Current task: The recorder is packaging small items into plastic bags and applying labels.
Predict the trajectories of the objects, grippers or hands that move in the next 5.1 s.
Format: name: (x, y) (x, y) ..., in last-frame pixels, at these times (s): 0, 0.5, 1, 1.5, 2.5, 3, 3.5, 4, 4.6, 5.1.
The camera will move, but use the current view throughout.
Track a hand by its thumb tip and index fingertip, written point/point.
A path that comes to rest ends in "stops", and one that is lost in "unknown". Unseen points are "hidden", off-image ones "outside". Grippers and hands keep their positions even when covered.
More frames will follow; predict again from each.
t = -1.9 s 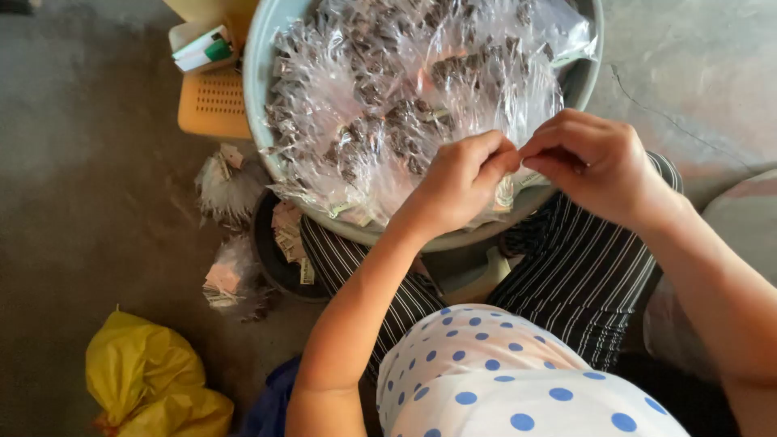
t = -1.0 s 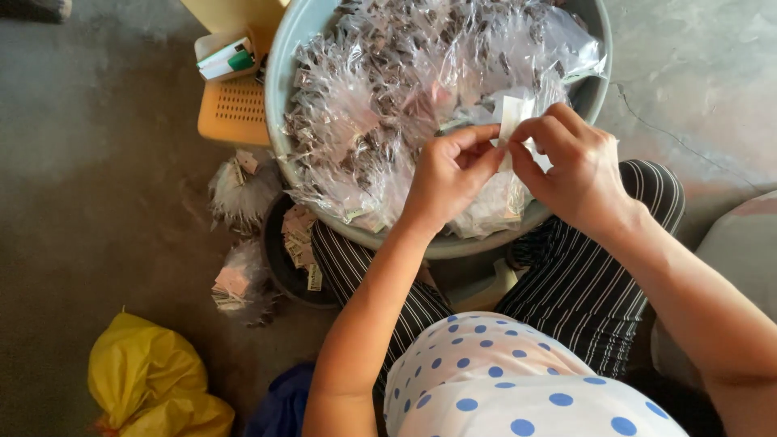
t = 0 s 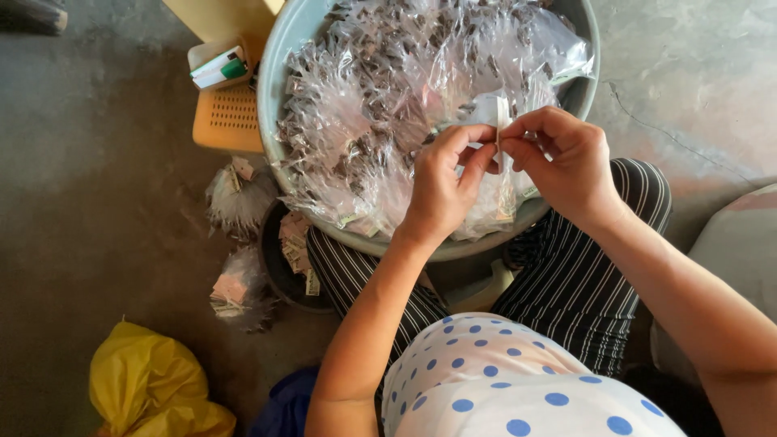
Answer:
strung bunch of labeled plastic packets: (510, 176) (507, 187) (505, 186) (500, 191) (501, 190) (501, 191) (506, 192) (505, 194) (535, 168) (499, 186)
clear plastic packet with label: (495, 127) (489, 137) (484, 128) (487, 144) (493, 138) (493, 138) (494, 149) (488, 158) (560, 134) hidden
left hand: (493, 144)/(500, 133) (491, 145)/(491, 138) (490, 158)/(490, 135) (486, 164)/(485, 161) (494, 159)/(498, 139) (490, 165)/(500, 137) (495, 155)/(496, 150) (474, 154)/(467, 155) (519, 139)/(526, 131) (463, 137)/(456, 128)
right hand: (505, 144)/(510, 140) (502, 150)/(505, 138) (505, 146)/(502, 142) (501, 149)/(494, 146) (512, 151)/(505, 146) (510, 148)/(508, 147) (516, 156)/(518, 137) (510, 161)/(505, 136) (676, 78)/(661, 58) (485, 143)/(483, 131)

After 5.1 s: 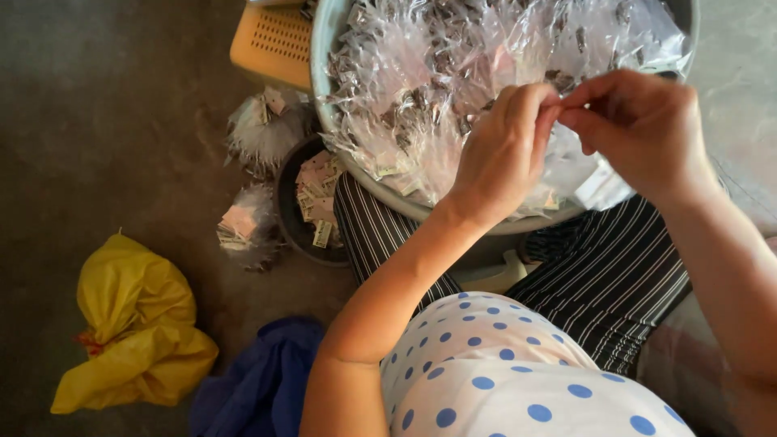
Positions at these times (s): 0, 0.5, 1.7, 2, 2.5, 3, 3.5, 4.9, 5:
strung bunch of labeled plastic packets: (577, 170) (591, 153) (586, 122) (584, 122) (588, 117) (608, 132) (590, 144) (565, 157) (565, 158)
clear plastic packet with label: (431, 164) (435, 174) (515, 117) (515, 127) (525, 107) (525, 105) (522, 137) hidden hidden
left hand: (554, 109)/(551, 96) (448, 210)/(454, 207) (494, 134)/(512, 108) (514, 139)/(514, 126) (517, 128)/(526, 107) (505, 124)/(515, 119) (478, 113)/(481, 118) (393, 182)/(394, 169) (389, 176)/(390, 169)
right hand: (570, 121)/(573, 108) (601, 114)/(608, 112) (524, 121)/(526, 119) (532, 126)/(524, 121) (539, 112)/(531, 105) (530, 120)/(525, 116) (548, 135)/(559, 125) (598, 105)/(603, 91) (599, 104)/(604, 90)

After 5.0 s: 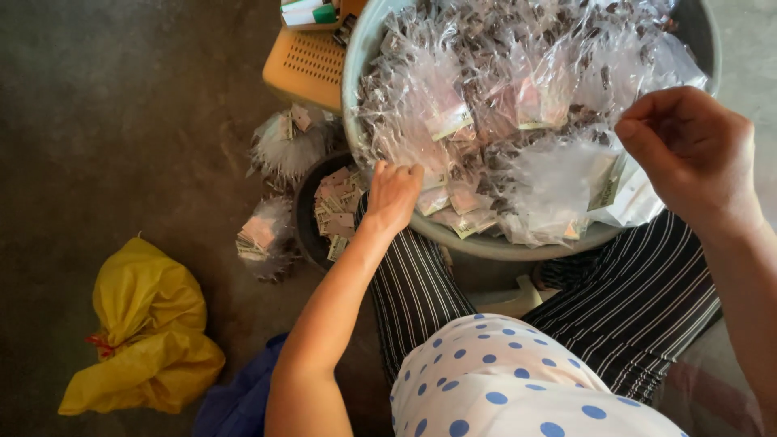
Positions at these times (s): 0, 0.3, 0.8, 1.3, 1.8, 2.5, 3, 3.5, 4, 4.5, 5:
strung bunch of labeled plastic packets: (589, 182) (590, 183) (578, 181) (603, 158) (611, 157) (578, 192) (600, 187) (571, 182) (597, 163) (605, 163) (615, 163)
clear plastic packet with label: (407, 148) (410, 136) (428, 111) (500, 145) (502, 149) hidden hidden hidden hidden hidden hidden
clear plastic packet with label: (435, 101) (435, 101) (435, 101) (435, 101) (435, 101) (435, 101) (429, 98) (429, 86) (490, 118) (508, 132) (520, 150)
left hand: (409, 191)/(411, 184) (407, 160)/(417, 154) (402, 120)/(402, 122) (495, 162)/(497, 137) (503, 164)/(508, 153) (580, 155)/(571, 159) (435, 128)/(445, 121) (405, 91)/(411, 104) (475, 157)/(489, 149) (498, 154)/(511, 133) (522, 180)/(530, 181)
right hand: (624, 133)/(630, 120) (611, 133)/(613, 118) (594, 133)/(597, 119) (510, 153)/(511, 148) (516, 155)/(516, 159) (595, 171)/(589, 149) (727, 143)/(728, 151) (599, 149)/(599, 137) (517, 119)/(517, 118) (514, 139)/(516, 139) (531, 180)/(530, 180)

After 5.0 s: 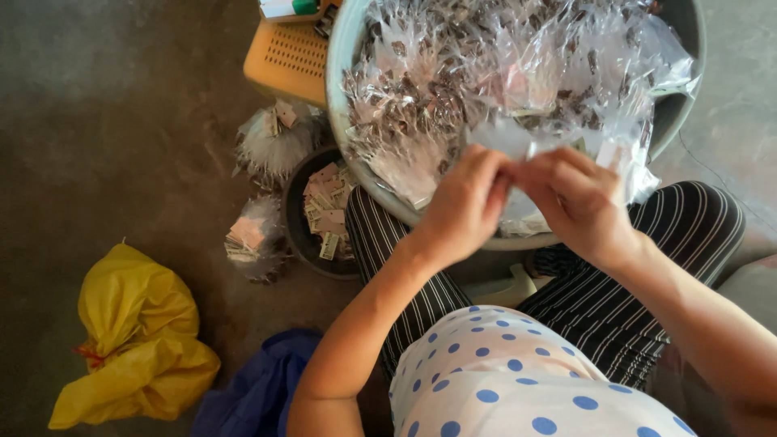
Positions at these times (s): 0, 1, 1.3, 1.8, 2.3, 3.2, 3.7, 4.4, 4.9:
strung bunch of labeled plastic packets: (601, 158) (577, 200) (569, 188) (571, 175) (572, 178) (574, 146) (577, 157) (564, 159) (579, 165)
clear plastic packet with label: hidden (523, 41) (459, 59) (517, 128) (516, 144) hidden hidden hidden hidden
clear plastic packet with label: hidden hidden hidden hidden hidden (410, 163) (400, 154) (384, 95) (486, 136)
left hand: (508, 177)/(516, 178) (504, 63)/(505, 71) (443, 59)/(442, 68) (509, 151)/(517, 116) (519, 141)/(527, 131) (432, 206)/(453, 195) (405, 170)/(410, 168) (370, 107)/(373, 116) (482, 158)/(490, 132)
right hand: (517, 177)/(516, 177) (689, 189)/(697, 184) (618, 163)/(625, 152) (539, 131)/(537, 129) (534, 136)/(527, 122) (724, 70)/(708, 58) (660, 90)/(655, 83) (577, 128)/(579, 115) (502, 136)/(503, 134)

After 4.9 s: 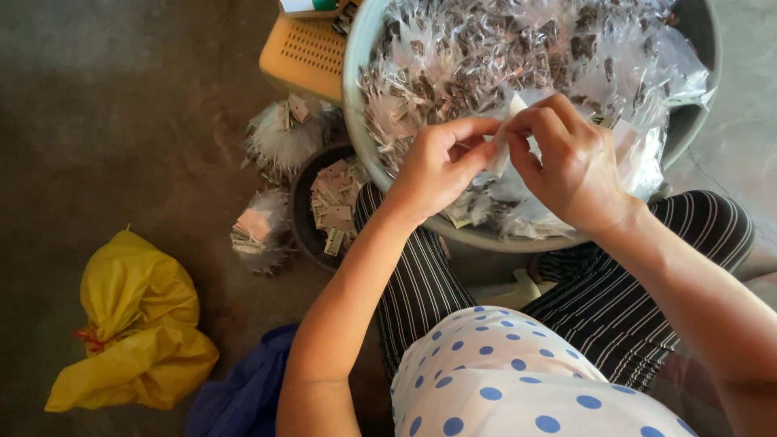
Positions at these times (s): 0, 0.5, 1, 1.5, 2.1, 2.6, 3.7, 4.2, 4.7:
strung bunch of labeled plastic packets: (595, 164) (586, 164) (573, 183) (635, 140) (598, 149) (603, 150) (600, 144) (574, 171) (621, 144)
clear plastic packet with label: hidden hidden hidden (449, 182) (437, 164) (442, 160) (516, 151) hidden hidden
left hand: (498, 153)/(507, 129) (501, 143)/(502, 141) (566, 146)/(568, 138) (468, 208)/(460, 215) (452, 205)/(453, 193) (427, 175)/(425, 176) (517, 145)/(522, 138) (558, 123)/(567, 116) (423, 198)/(421, 197)
right hand: (518, 133)/(520, 130) (531, 152)/(532, 137) (583, 149)/(583, 140) (726, 92)/(730, 95) (587, 121)/(590, 108) (599, 118)/(604, 107) (529, 143)/(519, 126) (577, 127)/(577, 115) (721, 93)/(720, 98)

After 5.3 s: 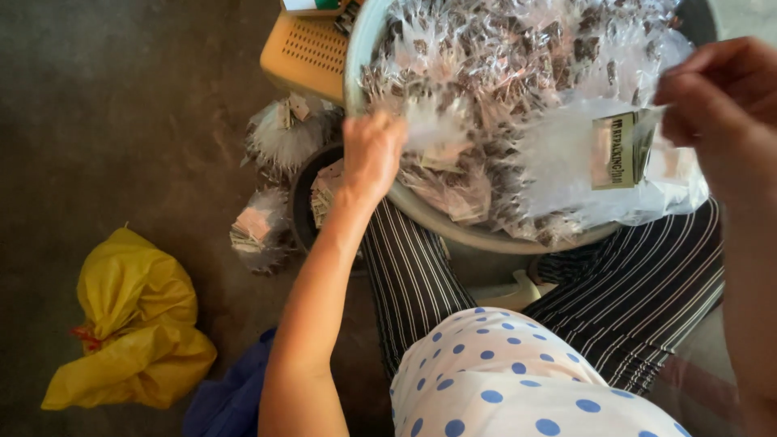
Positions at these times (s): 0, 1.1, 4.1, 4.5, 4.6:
strung bunch of labeled plastic packets: (607, 158) (592, 165) hidden (708, 123) (696, 114)
clear plastic packet with label: (425, 127) (508, 122) hidden hidden hidden
clear plastic packet with label: hidden hidden (541, 215) (481, 93) (491, 106)
left hand: (401, 132)/(408, 127) (507, 148)/(516, 129) (526, 212)/(524, 206) (448, 81)/(451, 90) (474, 96)/(479, 104)
right hand: (672, 83)/(679, 74) (522, 141)/(534, 123) unknown

